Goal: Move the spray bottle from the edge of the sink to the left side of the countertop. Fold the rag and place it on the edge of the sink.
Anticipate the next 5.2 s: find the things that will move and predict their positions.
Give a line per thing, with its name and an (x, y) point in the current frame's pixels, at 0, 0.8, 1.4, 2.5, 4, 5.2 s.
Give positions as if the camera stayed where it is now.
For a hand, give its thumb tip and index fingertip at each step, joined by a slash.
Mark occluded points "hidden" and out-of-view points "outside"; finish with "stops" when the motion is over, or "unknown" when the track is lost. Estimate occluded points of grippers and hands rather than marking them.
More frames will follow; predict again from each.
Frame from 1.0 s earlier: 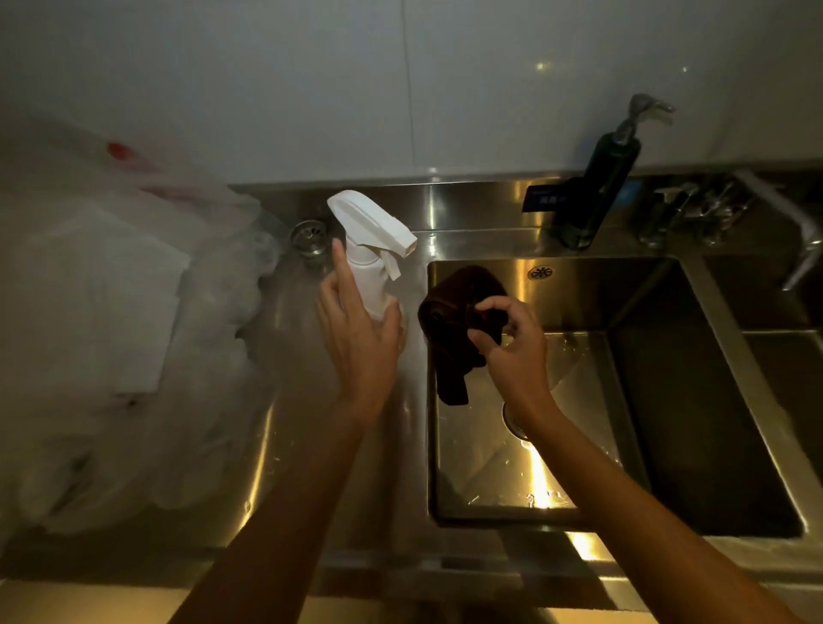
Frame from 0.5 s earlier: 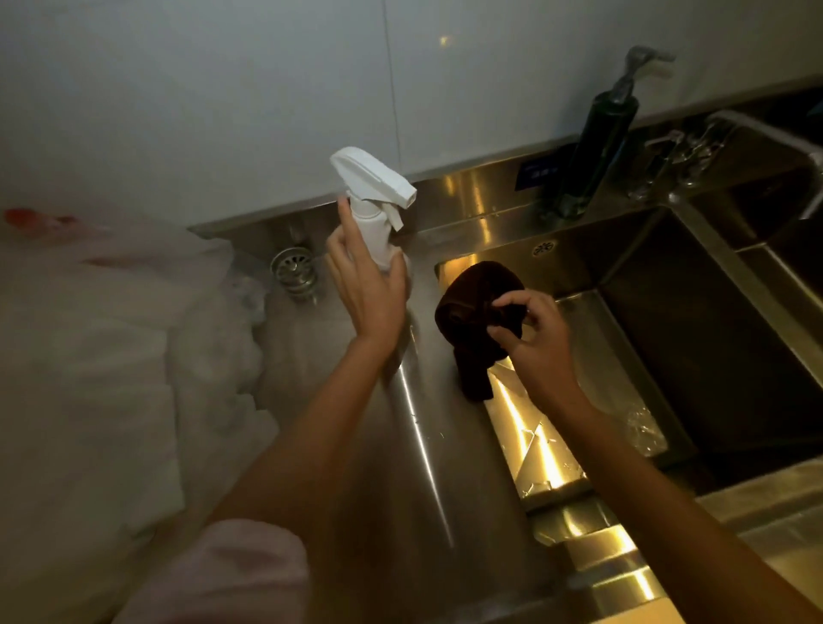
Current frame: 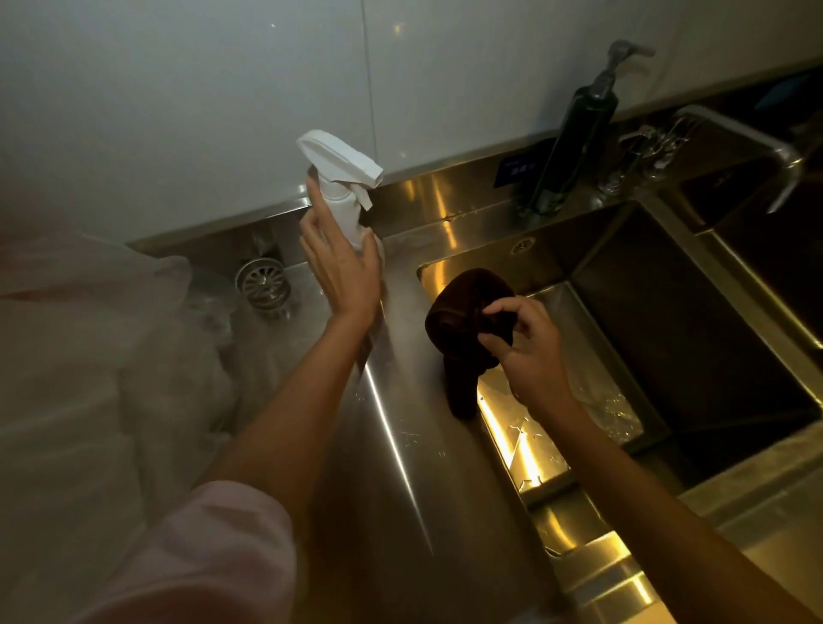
white spray bottle: (342, 214) (335, 224) (327, 232) stops
dark brown rag: (465, 329) (487, 349) (647, 419) (691, 451) (819, 487) (763, 493)
left hand: (366, 230)/(303, 185) (381, 264)/(312, 229) (658, 437)/(615, 334) (684, 388)/(682, 385) (822, 531)/(806, 371) (774, 404)/(768, 443)
right hand: (481, 336)/(483, 312) (503, 357)/(508, 334) (661, 419)/(696, 395) (761, 449)/(793, 375) outside outside

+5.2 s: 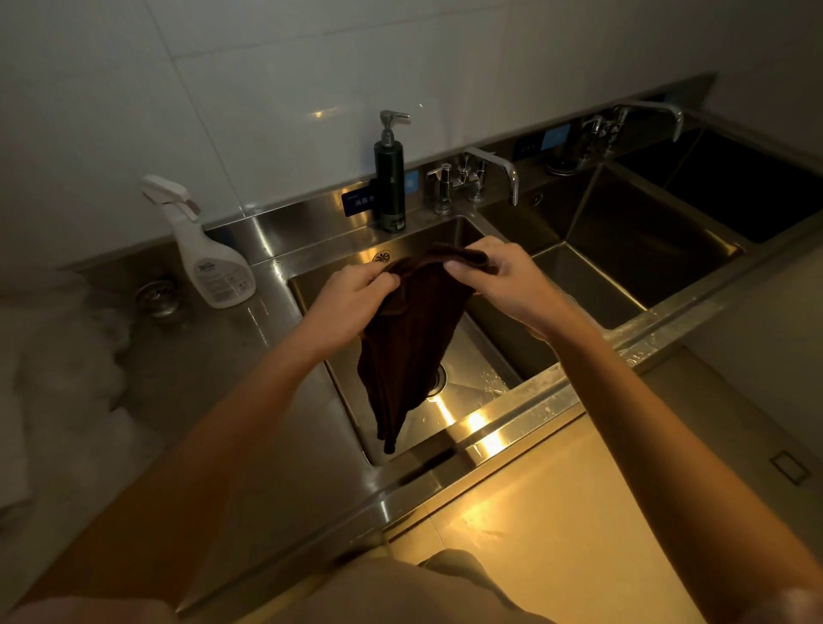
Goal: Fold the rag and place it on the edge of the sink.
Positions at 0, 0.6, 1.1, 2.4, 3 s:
dark brown rag: (411, 335) (410, 344) (401, 355) (436, 491) (470, 520)
left hand: (395, 275)/(399, 300) (394, 325)/(391, 284) (375, 336)/(381, 324) (422, 574)/(426, 555) (469, 550)/(455, 505)
right hand: (449, 267)/(445, 273) (430, 287)/(420, 288) (425, 322)/(419, 323) (490, 545)/(475, 506) (571, 539)/(562, 501)

